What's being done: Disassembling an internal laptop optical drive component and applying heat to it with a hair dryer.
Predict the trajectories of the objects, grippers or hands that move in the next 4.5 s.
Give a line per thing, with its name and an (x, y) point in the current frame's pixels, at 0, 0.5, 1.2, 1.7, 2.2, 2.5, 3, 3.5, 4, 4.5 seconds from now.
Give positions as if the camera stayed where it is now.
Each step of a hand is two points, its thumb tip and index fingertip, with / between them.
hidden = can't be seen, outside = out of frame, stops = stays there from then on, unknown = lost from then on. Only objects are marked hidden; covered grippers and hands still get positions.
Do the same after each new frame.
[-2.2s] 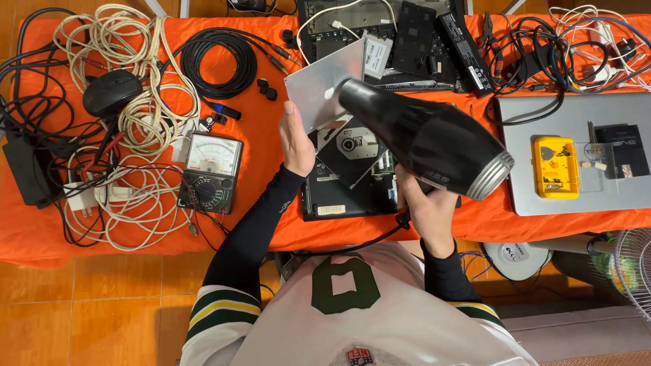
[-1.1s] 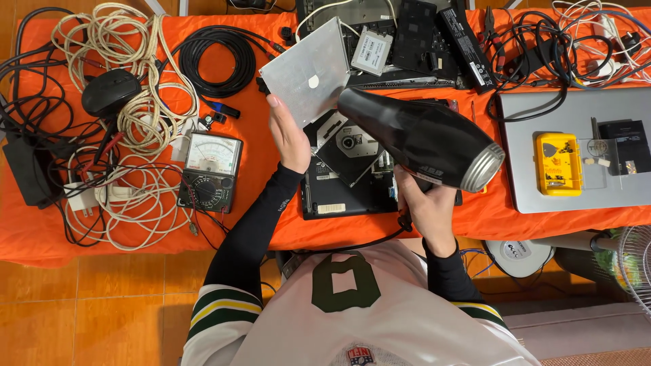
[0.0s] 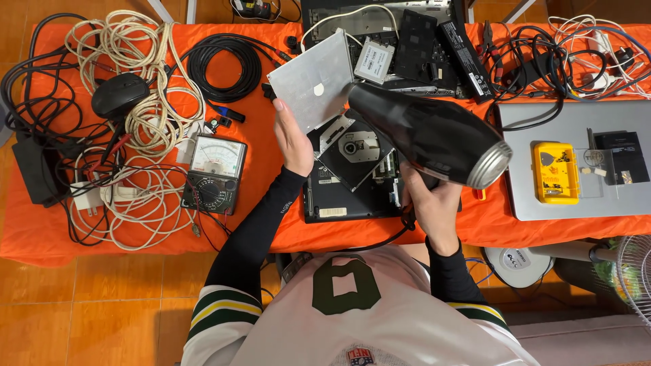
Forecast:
black hair dryer: (437, 135) (444, 131) (416, 129) (463, 113) (423, 126) (415, 128) (419, 129) (409, 140) (444, 116) (443, 112)
silver metal drive cover: (313, 81) (314, 83) (313, 82) (330, 98) (330, 110) (328, 118) (321, 68) (300, 65) (322, 81) (331, 97)
left hand: (278, 106)/(301, 95) (279, 108)/(297, 91) (297, 117)/(291, 96) (298, 107)/(305, 127) (304, 109)/(313, 128) (302, 108)/(322, 109) (294, 109)/(291, 89) (269, 101)/(283, 84) (295, 117)/(292, 96) (303, 111)/(310, 127)
right hand: (405, 168)/(408, 165) (409, 161)/(413, 161) (386, 167)/(389, 164) (420, 148)/(423, 142) (391, 165)/(389, 161) (388, 163)/(389, 158) (391, 162)/(397, 154) (387, 173)/(389, 169) (411, 152)/(416, 145) (403, 149)/(407, 144)

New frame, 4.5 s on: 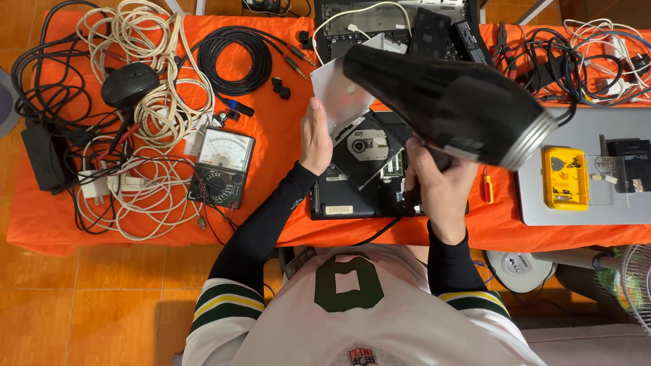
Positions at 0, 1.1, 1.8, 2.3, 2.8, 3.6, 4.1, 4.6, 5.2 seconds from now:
black hair dryer: (456, 107) (486, 113) (497, 119) (504, 118) (506, 129) (493, 105) (502, 43) (470, 49) (461, 61)
silver metal drive cover: (342, 89) (327, 49) (376, 35) (397, 42) stops
black optical drive tray mechanism: (363, 148) (363, 148) (363, 148) (363, 148) (369, 145) (329, 88) (336, 56) (332, 51) (327, 46)
left hand: (313, 103)/(319, 120) (291, 40)/(289, 32) (349, 17)/(352, 13) (359, 52)/(350, 25) (374, 177)/(354, 100) (320, 101)/(303, 81) (313, 74)/(321, 63) (290, 67)/(316, 52) (267, 65)/(310, 50)
right hand: (414, 144)/(417, 138) (459, 156)/(457, 142) (468, 161)/(466, 148) (473, 160)/(473, 148) (475, 168)/(476, 155) (460, 151)/(461, 137) (462, 104)/(460, 90) (443, 96)/(437, 89) (436, 107)/(432, 96)

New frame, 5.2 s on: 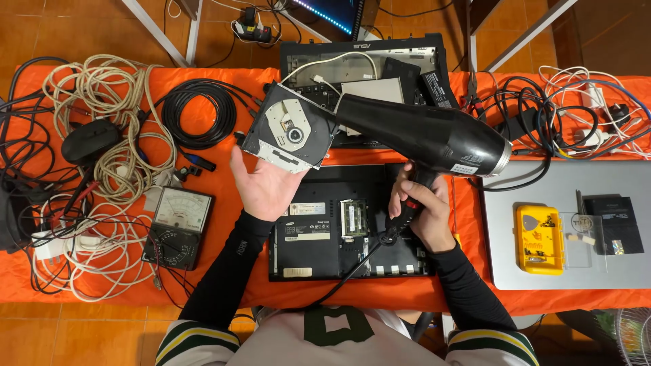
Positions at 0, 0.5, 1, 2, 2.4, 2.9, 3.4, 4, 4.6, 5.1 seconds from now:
black hair dryer: (432, 137) (420, 144) (414, 144) (408, 143) (412, 142) (413, 142) (413, 146) stops
black optical drive tray mechanism: (290, 129) (292, 136) (299, 141) (312, 147) stops
left hand: (233, 146)/(283, 118) (233, 144)/(290, 121) (251, 153)/(291, 126) (262, 158)/(304, 136) (265, 158)/(304, 136) (267, 159)/(305, 138) (281, 169)/(310, 148) (287, 174)/(317, 155) stops
right hand: (407, 183)/(404, 170) (396, 188)/(395, 177) (394, 190)/(392, 180) (393, 189)/(391, 178) (394, 188)/(391, 179) (397, 186)/(395, 176) (396, 189)/(394, 179) stops

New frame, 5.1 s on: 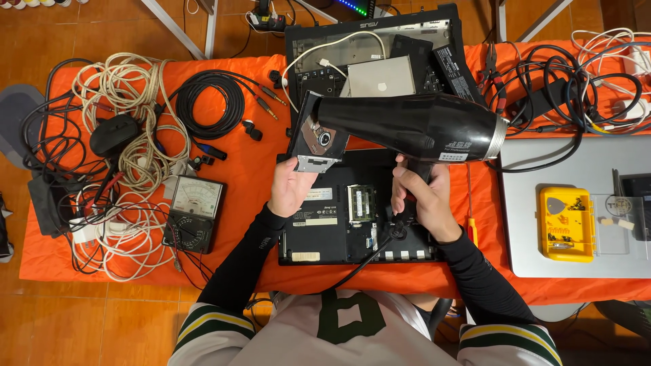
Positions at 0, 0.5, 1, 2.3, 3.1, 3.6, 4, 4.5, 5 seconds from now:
black hair dryer: (417, 127) (420, 127) (421, 125) (421, 124) (414, 126) (412, 126) (410, 126) (404, 129) (402, 132)
black optical drive tray mechanism: (319, 133) (317, 133) (307, 127) (299, 126) (289, 122) (283, 122) (280, 120) stops
left hand: (291, 159)/(321, 142) (288, 159)/(319, 144) (277, 158)/(304, 136) (267, 160)/(292, 131) (259, 154)/(282, 122) (253, 152)/(275, 118) (276, 161)/(291, 128) (271, 160)/(288, 128) (262, 153)/(284, 123)
right hand: (400, 171)/(397, 162) (401, 171)/(399, 162) (402, 169)/(399, 159) (401, 167)/(399, 158) (397, 170)/(394, 162) (396, 171)/(391, 163) (395, 173)/(390, 165) (391, 176)/(385, 168) (389, 179)/(382, 171)

